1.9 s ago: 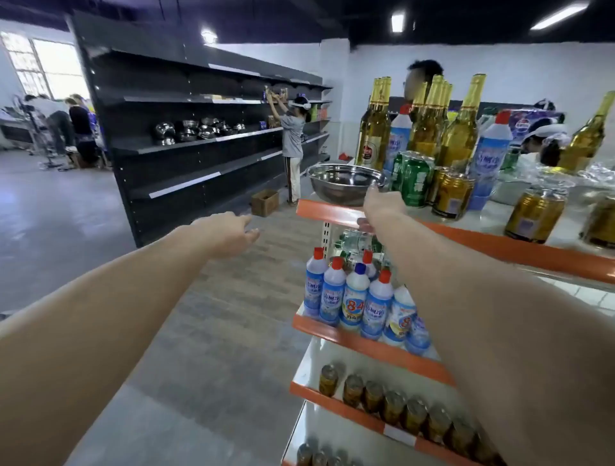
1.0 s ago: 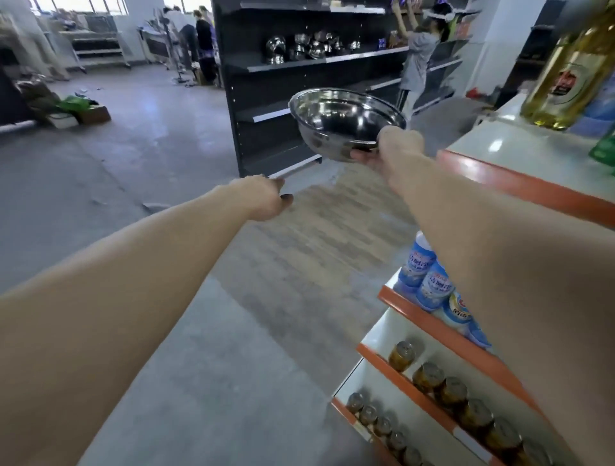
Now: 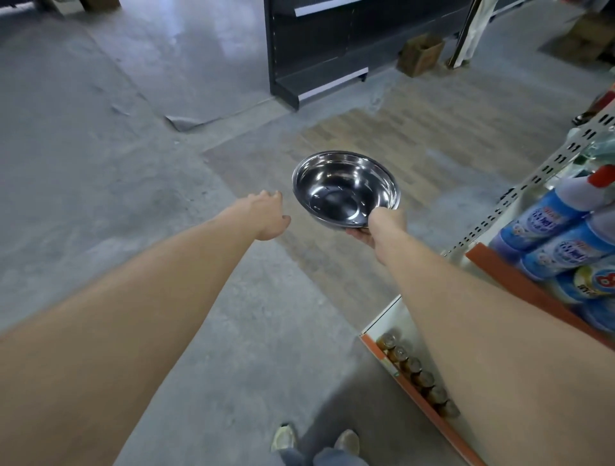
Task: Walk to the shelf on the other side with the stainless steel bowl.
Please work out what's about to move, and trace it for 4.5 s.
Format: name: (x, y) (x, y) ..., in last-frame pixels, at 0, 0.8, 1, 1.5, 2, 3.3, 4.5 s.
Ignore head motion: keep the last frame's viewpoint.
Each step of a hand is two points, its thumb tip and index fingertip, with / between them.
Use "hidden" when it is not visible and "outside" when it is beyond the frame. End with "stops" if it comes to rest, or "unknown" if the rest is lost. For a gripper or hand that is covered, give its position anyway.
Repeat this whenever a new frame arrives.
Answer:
stainless steel bowl: (345, 189) (369, 99) (374, 67) (367, 17) outside outside outside
left hand: (286, 214)/(273, 198) (325, 105)/(315, 98) (331, 73)/(319, 76) (328, 25)/(317, 30) outside outside outside
right hand: (373, 222)/(377, 205) (387, 130)/(389, 123) (390, 98)/(393, 91) (383, 44)/(387, 41) (394, 10)/(395, 12) outside outside

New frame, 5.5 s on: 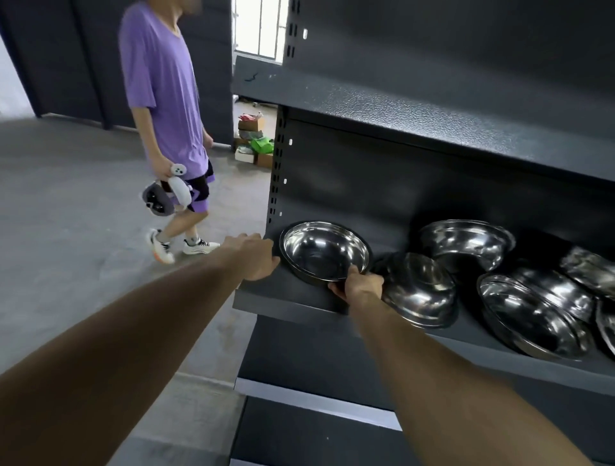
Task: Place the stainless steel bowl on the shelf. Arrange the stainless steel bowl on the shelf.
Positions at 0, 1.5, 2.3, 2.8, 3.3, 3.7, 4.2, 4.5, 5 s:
stainless steel bowl: (324, 252) (336, 257) (336, 257) (336, 257) (336, 257) hidden hidden hidden hidden
stainless steel bowl: (466, 246) (473, 242) (476, 244) (372, 230) (341, 243) (342, 255) stops
stainless steel bowl with green sticker: (415, 289) (415, 289) (415, 289) (415, 289) (415, 289) (415, 289) (415, 289) (412, 290) (432, 257)
left hand: (278, 253)/(265, 247) (445, 260)/(420, 245) (424, 254)/(399, 240) (330, 236)/(307, 227) (308, 247)/(289, 233) (335, 248)/(320, 233) (416, 273)/(393, 261) (416, 284)/(381, 254) (428, 239)/(386, 229)
right hand: (349, 268)/(357, 276) (522, 226)/(508, 248) (518, 229)/(511, 231) (403, 234)/(399, 232) (362, 258)/(365, 254) (380, 260)/(382, 254) (456, 289)/(457, 292) (440, 282)/(441, 295) (450, 266)/(463, 257)

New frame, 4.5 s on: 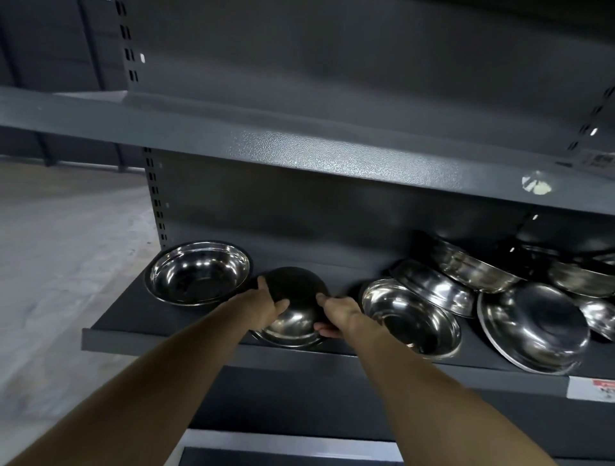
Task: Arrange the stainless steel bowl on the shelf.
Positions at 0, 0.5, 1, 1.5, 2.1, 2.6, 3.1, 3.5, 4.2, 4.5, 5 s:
stainless steel bowl with green sticker: (291, 306) (306, 270) (307, 266) (309, 271) (231, 250) (201, 269) (195, 273) stops
stainless steel bowl: (475, 266) (475, 266) (475, 266) (475, 266) (475, 266) (475, 266) (475, 266) (475, 266) (468, 264) (468, 264) (399, 251)
left hand: (287, 299)/(258, 272) (289, 252)/(258, 246) (277, 260)/(261, 252) (260, 266)/(241, 247) (160, 280)/(141, 258) (136, 284)/(120, 266) (232, 280)/(226, 261) (318, 303)/(310, 281) (398, 300)/(377, 279) (408, 295)/(387, 277) (337, 278)/(313, 246)
right hand: (317, 294)/(320, 307) (319, 277)/(341, 266) (352, 270)/(355, 263) (350, 282)/(349, 275) (270, 261)/(271, 255) (236, 271)/(234, 277) (298, 282)/(293, 283) (406, 294)/(398, 300) (506, 263)/(499, 276) (509, 273)/(489, 280) (437, 269)/(430, 276)

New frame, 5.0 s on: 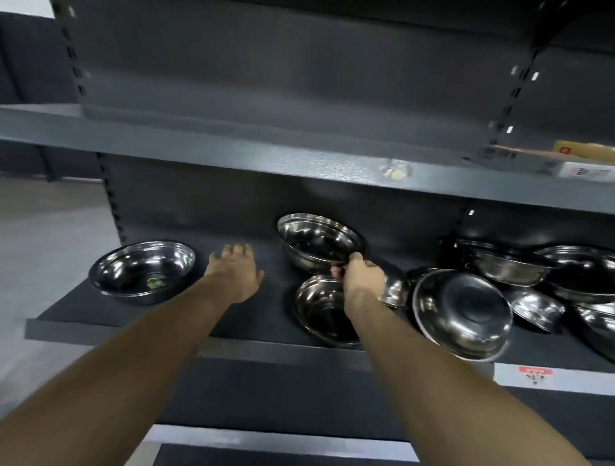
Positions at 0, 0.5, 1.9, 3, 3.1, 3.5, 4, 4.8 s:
stainless steel bowl: (319, 242) (236, 276) (238, 283) stops
stainless steel bowl: (326, 309) (326, 309) (339, 311) (322, 308) (319, 306) (320, 272) (271, 258) (248, 277)
left hand: (262, 269)/(243, 240) (194, 284)/(178, 258) (310, 294)/(298, 277) (281, 267)/(266, 264) (274, 262)/(261, 258) (241, 259)/(229, 257) (204, 275)/(198, 255) (203, 283)/(199, 265)
right hand: (354, 258)/(346, 265) (267, 282)/(259, 289) (384, 306)/(388, 312) (370, 326)/(360, 327) (368, 323)/(359, 323) (356, 295)/(350, 294) (301, 269)/(299, 270) (266, 285)/(273, 279)

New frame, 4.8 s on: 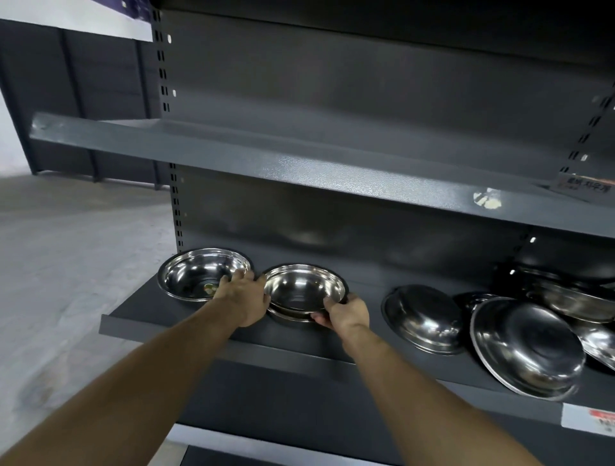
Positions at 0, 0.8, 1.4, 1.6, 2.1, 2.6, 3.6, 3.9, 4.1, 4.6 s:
stainless steel bowl: (425, 318) (425, 318) (437, 312) (434, 312) (415, 295) (434, 300) (398, 297) (346, 278) (313, 278) (304, 286)
left hand: (268, 293)/(261, 275) (387, 311)/(377, 291) (416, 319)/(391, 293) (421, 312)/(391, 299) (403, 288)/(380, 286) (390, 257)/(386, 268) (338, 289)/(327, 268) (293, 283)/(282, 261) (270, 286)/(260, 264) (255, 285)/(248, 263)
right hand: (326, 300)/(330, 294) (448, 336)/(448, 337) (444, 331)/(445, 331) (444, 326)/(443, 330) (425, 311)/(440, 314) (463, 336)/(467, 315) (437, 312)/(436, 312) (380, 297)/(378, 293) (347, 295)/(347, 291) (330, 291)/(334, 290)

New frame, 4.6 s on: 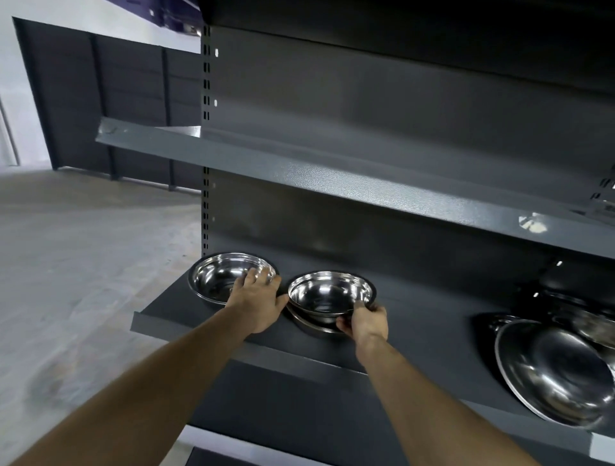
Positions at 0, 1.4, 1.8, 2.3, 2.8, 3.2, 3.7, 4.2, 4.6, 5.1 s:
small stainless steel bowl: (586, 317) (586, 317) (595, 322) (588, 314) (480, 297) (432, 324) stops
left hand: (286, 292)/(277, 270) (514, 356)/(490, 327) (522, 357)/(492, 335) (495, 343)/(465, 321) (438, 337)/(411, 313) (399, 338)/(376, 315) (421, 338)/(398, 320) (511, 354)/(484, 342) (544, 367)/(503, 340) (566, 340)/(519, 346)
right hand: (358, 303)/(360, 302) outside outside outside (531, 319)/(523, 325) (465, 347)/(462, 346) (463, 354)/(464, 362) (592, 352)/(591, 360) outside/(613, 388) (610, 356)/(604, 375)

